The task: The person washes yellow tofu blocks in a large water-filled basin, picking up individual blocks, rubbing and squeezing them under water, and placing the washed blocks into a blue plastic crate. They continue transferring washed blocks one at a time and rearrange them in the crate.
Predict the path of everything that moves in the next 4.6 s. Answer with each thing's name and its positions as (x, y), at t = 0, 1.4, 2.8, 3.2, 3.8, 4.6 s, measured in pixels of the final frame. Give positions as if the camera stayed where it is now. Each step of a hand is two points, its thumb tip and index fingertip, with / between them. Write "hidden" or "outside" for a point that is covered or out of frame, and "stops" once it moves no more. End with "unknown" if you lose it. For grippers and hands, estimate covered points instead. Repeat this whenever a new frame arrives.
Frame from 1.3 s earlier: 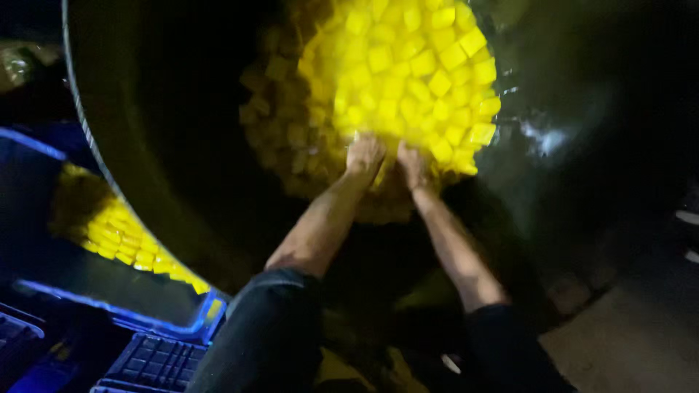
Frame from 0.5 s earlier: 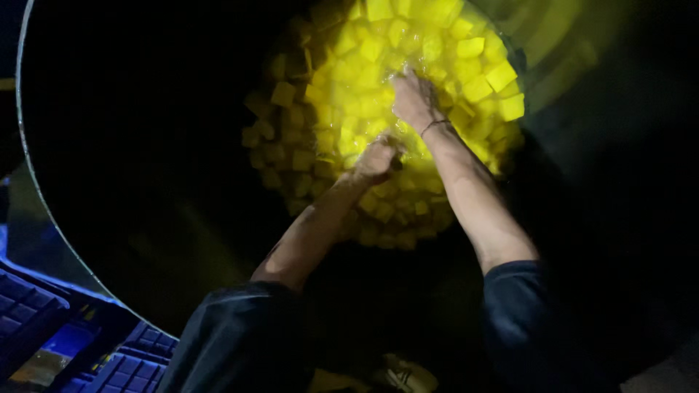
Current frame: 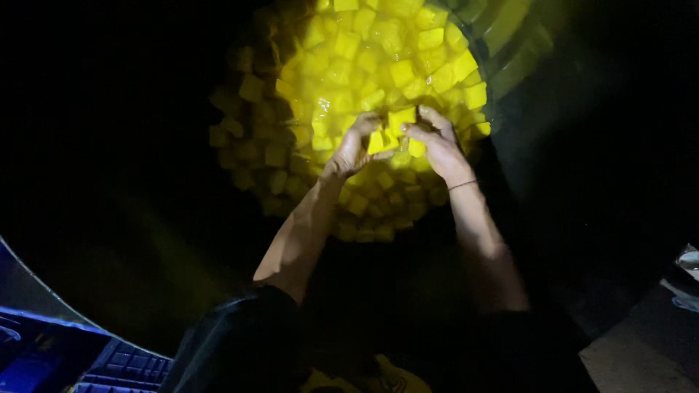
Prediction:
stack of yellow tofu blocks: (387, 136) (33, 160) hidden hidden hidden hidden
left hand: (381, 120)/(387, 115) outside (128, 176)/(127, 167) (443, 112)/(453, 88) (369, 142)/(372, 132) (368, 63)/(380, 59)
right hand: (405, 122)/(407, 104) (254, 189)/(234, 161) (201, 279)/(191, 245) (408, 157)/(419, 148) (386, 127)/(386, 114) (378, 105)/(384, 87)

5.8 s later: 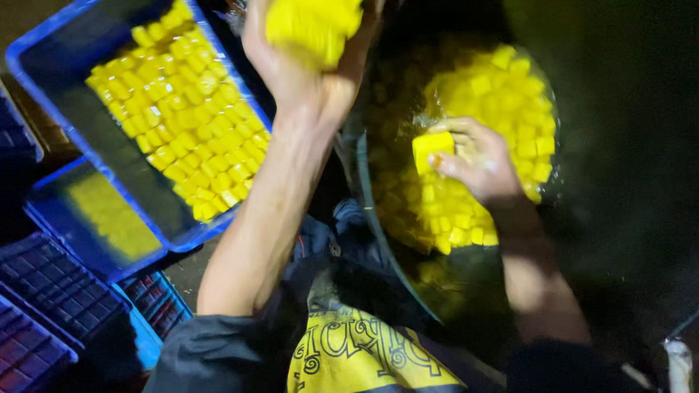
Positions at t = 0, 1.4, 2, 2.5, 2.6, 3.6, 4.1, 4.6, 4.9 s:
stack of yellow tofu blocks: hidden hidden hidden hidden hidden (458, 156) (415, 118) (324, 36) (315, 143)
yellow tofu block: hidden hidden hidden hidden hidden hidden hidden (437, 157) (319, 109)
right hand: (428, 166)/(426, 137) (263, 203)/(261, 176) (442, 217)/(444, 214) (429, 191)/(429, 191) (443, 154)/(450, 156) (461, 156)/(469, 148) (432, 172)/(451, 162) (440, 170)/(430, 145) (327, 180)/(328, 130)

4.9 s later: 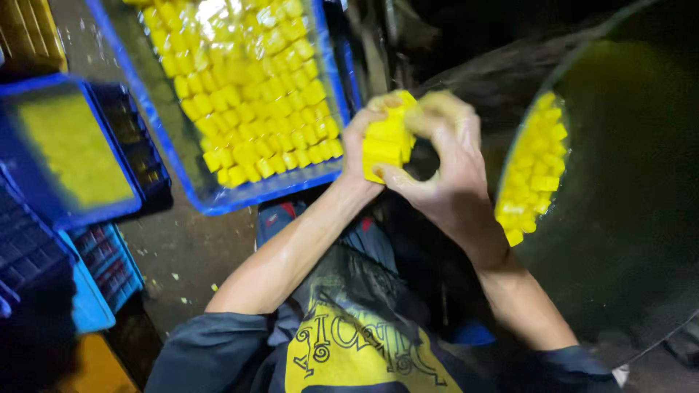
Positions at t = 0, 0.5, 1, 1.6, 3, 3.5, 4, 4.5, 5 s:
stack of yellow tofu blocks: (387, 140) (285, 121) hidden hidden hidden hidden hidden hidden hidden
stack of yellow tofu blocks: hidden hidden hidden hidden (475, 179) (474, 140) (470, 56) (360, 163) (229, 143)
yellow tofu block: hidden hidden hidden hidden hidden hidden (473, 169) (366, 142) hidden
left hand: (377, 116)/(396, 103) (234, 94)/(268, 90) (290, 105)/(276, 111) (468, 226)/(475, 226) (488, 161)/(495, 160) unknown
right hand: (400, 180)/(425, 135) (289, 122)/(311, 103) (335, 154)/(335, 133) (449, 230)/(454, 223) (474, 184)/(480, 178) (481, 161)/(481, 157) (467, 178)/(471, 158) (344, 201)/(348, 124) (219, 134)/(235, 101)

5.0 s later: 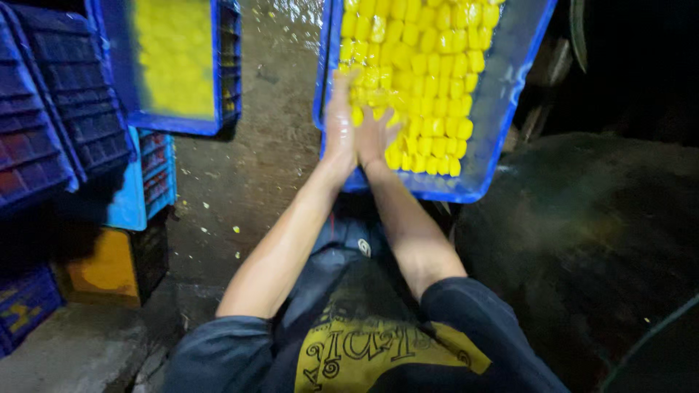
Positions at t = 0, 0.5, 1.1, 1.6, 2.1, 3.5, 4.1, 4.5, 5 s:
stack of yellow tofu blocks: hidden hidden hidden hidden hidden hidden (497, 195) (406, 111) hidden
left hand: (337, 75)/(357, 65) (417, 86)/(389, 62) (509, 256)/(504, 256) (510, 244)/(515, 240) (549, 251)/(549, 244) unknown
right hand: (348, 101)/(377, 74) (460, 206)/(461, 171) (496, 266)/(495, 263) (514, 252)/(510, 249) (566, 235)/(573, 235) (531, 257)/(540, 241) (489, 214)/(518, 162) (420, 94)/(449, 78) (502, 192)/(507, 162)

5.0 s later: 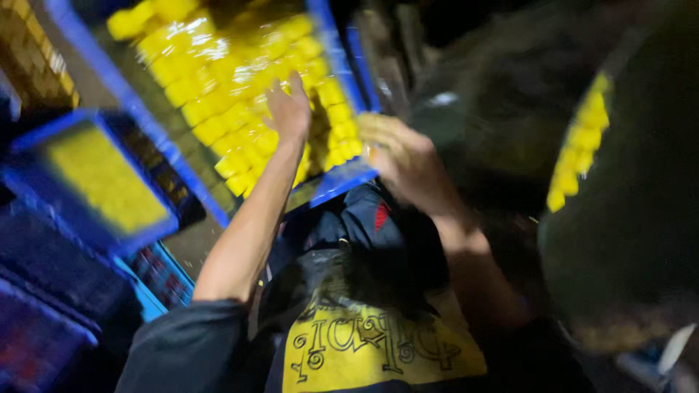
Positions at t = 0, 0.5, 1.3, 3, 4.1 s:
left hand: (305, 67)/(283, 68) (525, 183)/(534, 181) (481, 160)/(477, 147) unknown
right hand: (376, 155)/(369, 124) (495, 198)/(496, 182) (519, 112)/(530, 113) (513, 154)/(508, 132) (217, 152)/(230, 109)

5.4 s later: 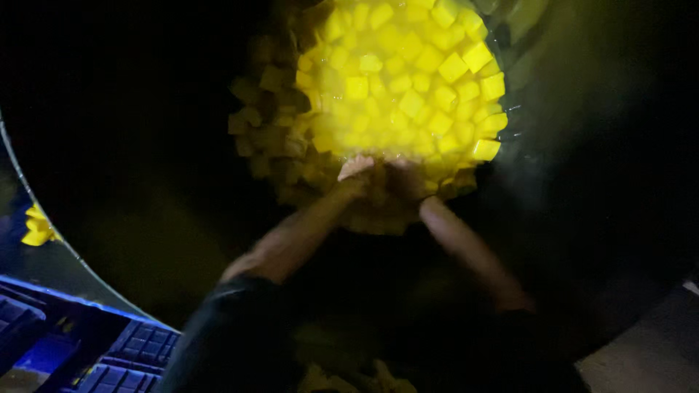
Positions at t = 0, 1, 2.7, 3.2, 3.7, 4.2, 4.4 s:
stack of yellow tofu blocks: hidden (347, 104) (92, 136) (159, 244) (172, 250) hidden hidden
yellow tofu block: hidden hidden (289, 181) (146, 233) hidden hidden hidden
left hand: (385, 162)/(383, 161) (345, 84)/(355, 68) (40, 130)/(18, 90) (128, 229)/(142, 181) (205, 235)/(176, 232) (173, 206)/(140, 190) (346, 180)/(337, 149)
right hand: (380, 167)/(386, 152) (378, 79)/(385, 48) (292, 198)/(279, 164) (141, 295)/(107, 263) (134, 260)/(122, 224) (207, 383)/(179, 330) (361, 261)/(361, 209)

